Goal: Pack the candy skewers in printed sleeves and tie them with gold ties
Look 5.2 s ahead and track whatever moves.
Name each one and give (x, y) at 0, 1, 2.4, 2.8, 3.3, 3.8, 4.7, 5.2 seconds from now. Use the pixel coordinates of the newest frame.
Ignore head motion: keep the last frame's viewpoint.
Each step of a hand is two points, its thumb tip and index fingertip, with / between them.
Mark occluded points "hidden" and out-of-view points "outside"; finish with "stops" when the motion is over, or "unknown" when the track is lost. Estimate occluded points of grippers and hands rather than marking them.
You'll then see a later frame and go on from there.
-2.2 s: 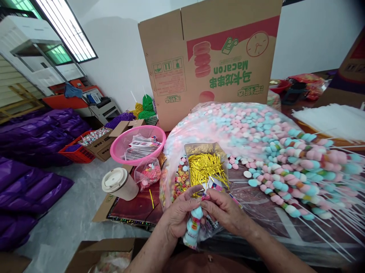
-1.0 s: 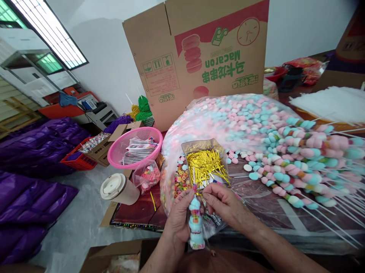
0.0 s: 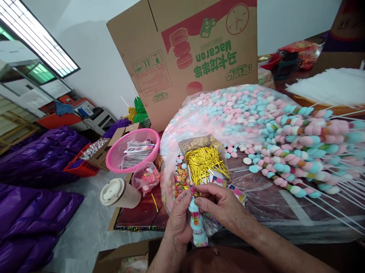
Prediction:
candy skewer in printed sleeve: (196, 221) (198, 221) (196, 219) (195, 217) (195, 216) (198, 218) (195, 195) (203, 192)
gold twist tie: (197, 194) (201, 189) (201, 195) (194, 193) (199, 193) (200, 193) (200, 187) hidden
left hand: (192, 191)/(195, 188) (199, 194)/(199, 196) (197, 193)/(198, 193) (191, 188)/(192, 178) (195, 191)/(193, 189) (199, 193)/(198, 188) (198, 199)/(191, 182) unknown
right hand: (195, 198)/(191, 193) (204, 186)/(204, 192) (204, 191)/(202, 178) (195, 196)/(196, 203) (202, 187)/(201, 198) (198, 194)/(206, 204) (206, 188)/(215, 200) (201, 202)/(208, 208)

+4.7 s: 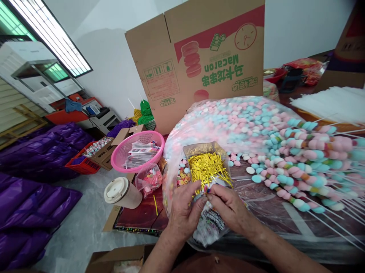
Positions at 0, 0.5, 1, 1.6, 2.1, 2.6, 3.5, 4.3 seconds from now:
candy skewer in printed sleeve: (199, 199) (207, 197) (197, 191) (192, 175) hidden hidden hidden hidden
clear printed sleeve: hidden hidden hidden hidden hidden (221, 211) (230, 195) (216, 198)
right hand: (210, 193)/(219, 205) (205, 207)/(211, 213) (204, 207)/(209, 211) (203, 200)/(212, 223) unknown

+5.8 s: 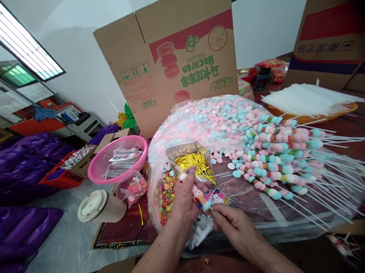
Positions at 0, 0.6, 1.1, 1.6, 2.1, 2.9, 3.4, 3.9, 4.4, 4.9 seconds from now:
clear printed sleeve: (200, 193) (191, 186) (200, 205) (196, 211) (189, 235) hidden hidden (181, 235) (179, 245) (186, 203)
pastel candy skewer: (198, 193) (188, 182) (197, 205) (196, 211) (189, 235) hidden hidden (181, 235) (179, 245) (186, 203)
gold twist tie: hidden hidden hidden hidden hidden (186, 193) (173, 207) (182, 201) (181, 220) hidden
left hand: (196, 172)/(198, 175) (206, 190)/(216, 199) (197, 211)/(193, 201) (204, 205)/(209, 213) (210, 217)/(207, 234) (170, 209)/(171, 210) unknown
right hand: (211, 210)/(215, 226) (208, 203)/(204, 211) (218, 206)/(217, 215) (208, 201)/(207, 205) (208, 212)/(194, 208) (191, 188)/(192, 195) (179, 205)/(182, 213) (182, 209)/(187, 215) (177, 226)/(177, 238) (192, 202)/(194, 210)

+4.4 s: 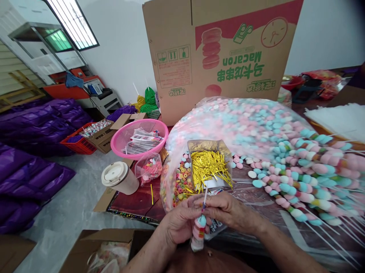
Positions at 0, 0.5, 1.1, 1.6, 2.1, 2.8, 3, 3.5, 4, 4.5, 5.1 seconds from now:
clear printed sleeve: (199, 230) (208, 194) (207, 176) (278, 205) hidden hidden hidden hidden hidden hidden hidden
pastel candy skewer: (199, 230) (208, 194) (206, 179) (278, 205) hidden hidden hidden hidden hidden hidden hidden
clear printed sleeve: hidden hidden hidden hidden (219, 196) (220, 184) (220, 183) (238, 194) (225, 185) (227, 193) (223, 183)
pastel candy skewer: hidden hidden hidden hidden hidden hidden hidden hidden hidden (273, 202) (242, 196)
left hand: (204, 213)/(209, 201) (206, 194)/(197, 184) (207, 200)/(215, 204) (234, 223)/(227, 218) (219, 197)/(215, 205) (219, 190)/(216, 195) (220, 188)/(218, 186) (229, 192)/(226, 198) (218, 191)/(222, 192) (221, 192)/(221, 195) (222, 177)/(223, 177)
right hand: (202, 212)/(199, 223) (216, 195)/(215, 202) (203, 206)/(210, 215) (279, 218)/(268, 208) unknown

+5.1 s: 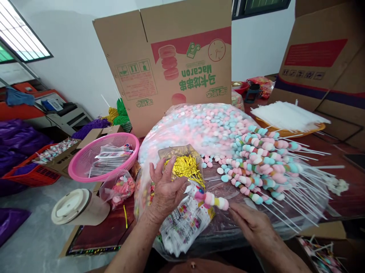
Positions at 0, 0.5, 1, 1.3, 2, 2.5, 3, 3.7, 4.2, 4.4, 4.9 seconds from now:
clear printed sleeve: (189, 190) (201, 181) (186, 167) (180, 178) (172, 186) (178, 191) (185, 208) (179, 222) (176, 230) (175, 233) (156, 227)
pastel candy skewer: (209, 199) (216, 185) (201, 180) (185, 183) (171, 185) (177, 190) (183, 208) (179, 222) (176, 230) (175, 233) (156, 229)
left hand: (187, 185)/(189, 184) (202, 176)/(200, 177) (183, 167)/(174, 155) (194, 175)/(197, 185) (165, 173)/(172, 176) (200, 232)/(199, 230) (186, 212)/(187, 208) (192, 220)/(190, 231) (180, 238)/(184, 233) (167, 231)/(174, 225) (161, 207)/(161, 207)
right hand: (232, 213)/(222, 209) (237, 194)/(230, 195) (223, 201)/(217, 205) (201, 204)/(197, 211) (200, 212)/(204, 229) (199, 207)/(199, 218) (202, 204)/(209, 217) (192, 206)/(190, 211) (188, 239)/(191, 249) (178, 217)/(185, 230) (177, 185)/(176, 189)

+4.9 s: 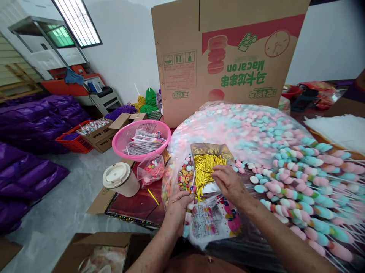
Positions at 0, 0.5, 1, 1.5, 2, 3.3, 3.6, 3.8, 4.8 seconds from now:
clear printed sleeve: (188, 212) (190, 216) (192, 220) (189, 219) (198, 201) (195, 187) (204, 203) (204, 206) (207, 200)
pastel candy skewer: (188, 215) (190, 218) (192, 221) (189, 220) (198, 203) (195, 187) (204, 205) (204, 208) (207, 200)
gold twist tie: hidden hidden hidden hidden hidden (219, 182) (213, 196) (209, 197) (210, 196)
right hand: (212, 180)/(208, 182) (203, 198)/(207, 207) (224, 179)/(223, 183) (211, 181)/(210, 185) (210, 181)/(210, 183) (221, 186)/(216, 185) (220, 190)/(218, 194) (211, 191)/(209, 196) (210, 189)/(212, 196)

